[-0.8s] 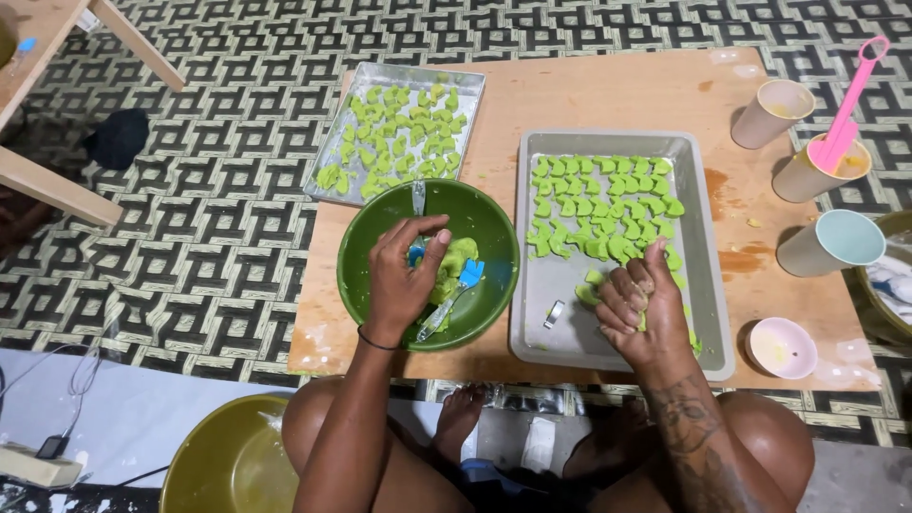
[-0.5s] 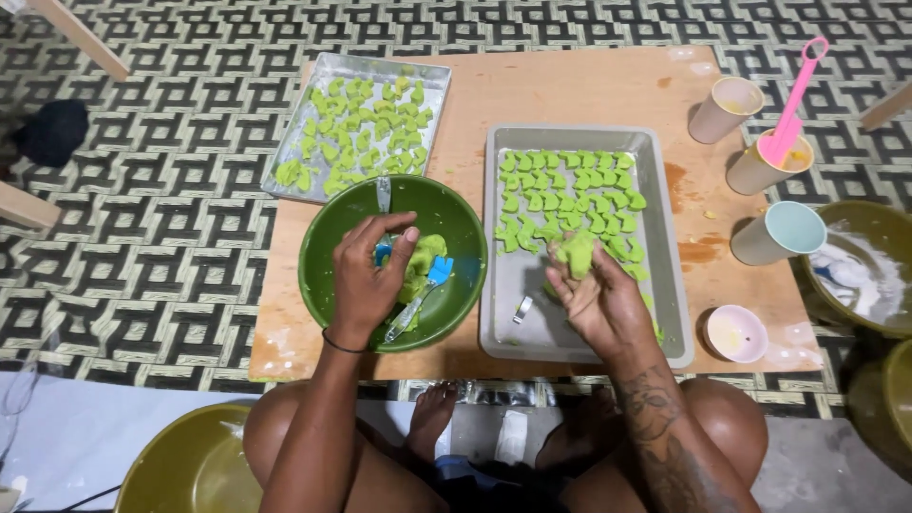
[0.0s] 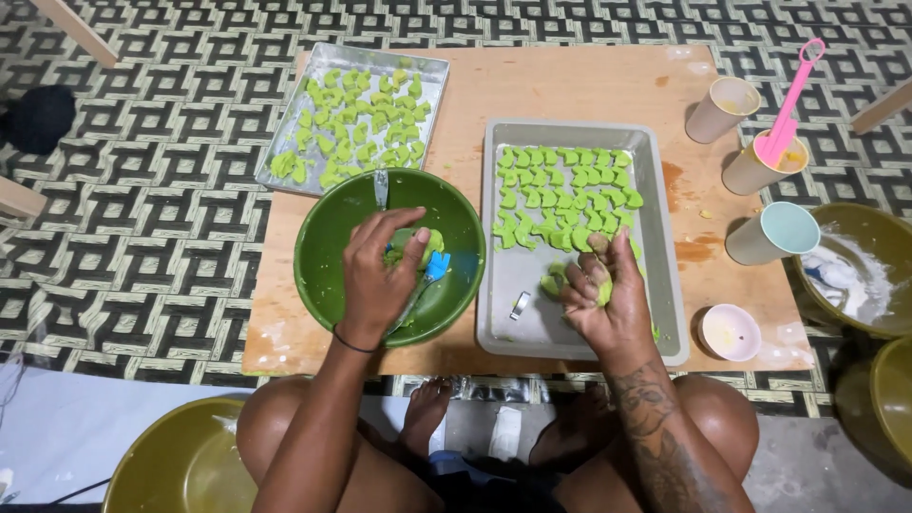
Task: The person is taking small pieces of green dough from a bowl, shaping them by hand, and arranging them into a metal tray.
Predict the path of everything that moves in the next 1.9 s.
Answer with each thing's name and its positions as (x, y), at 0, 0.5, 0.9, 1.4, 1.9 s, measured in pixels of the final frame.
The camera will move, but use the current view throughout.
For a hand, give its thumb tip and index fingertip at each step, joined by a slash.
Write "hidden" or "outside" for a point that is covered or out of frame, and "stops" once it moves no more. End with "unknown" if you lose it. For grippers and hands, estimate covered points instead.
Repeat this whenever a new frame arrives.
small lump of green dough: (600, 286) (550, 308) (541, 309) (566, 351) hidden
left hand: (424, 231)/(426, 214) (523, 253)/(523, 203) (530, 267)/(522, 211) (591, 319)/(585, 253) (597, 325)/(573, 247)
right hand: (629, 230)/(594, 236) (562, 266)/(553, 247) (551, 295)/(565, 244) (656, 318)/(664, 239) (622, 322)/(631, 233)

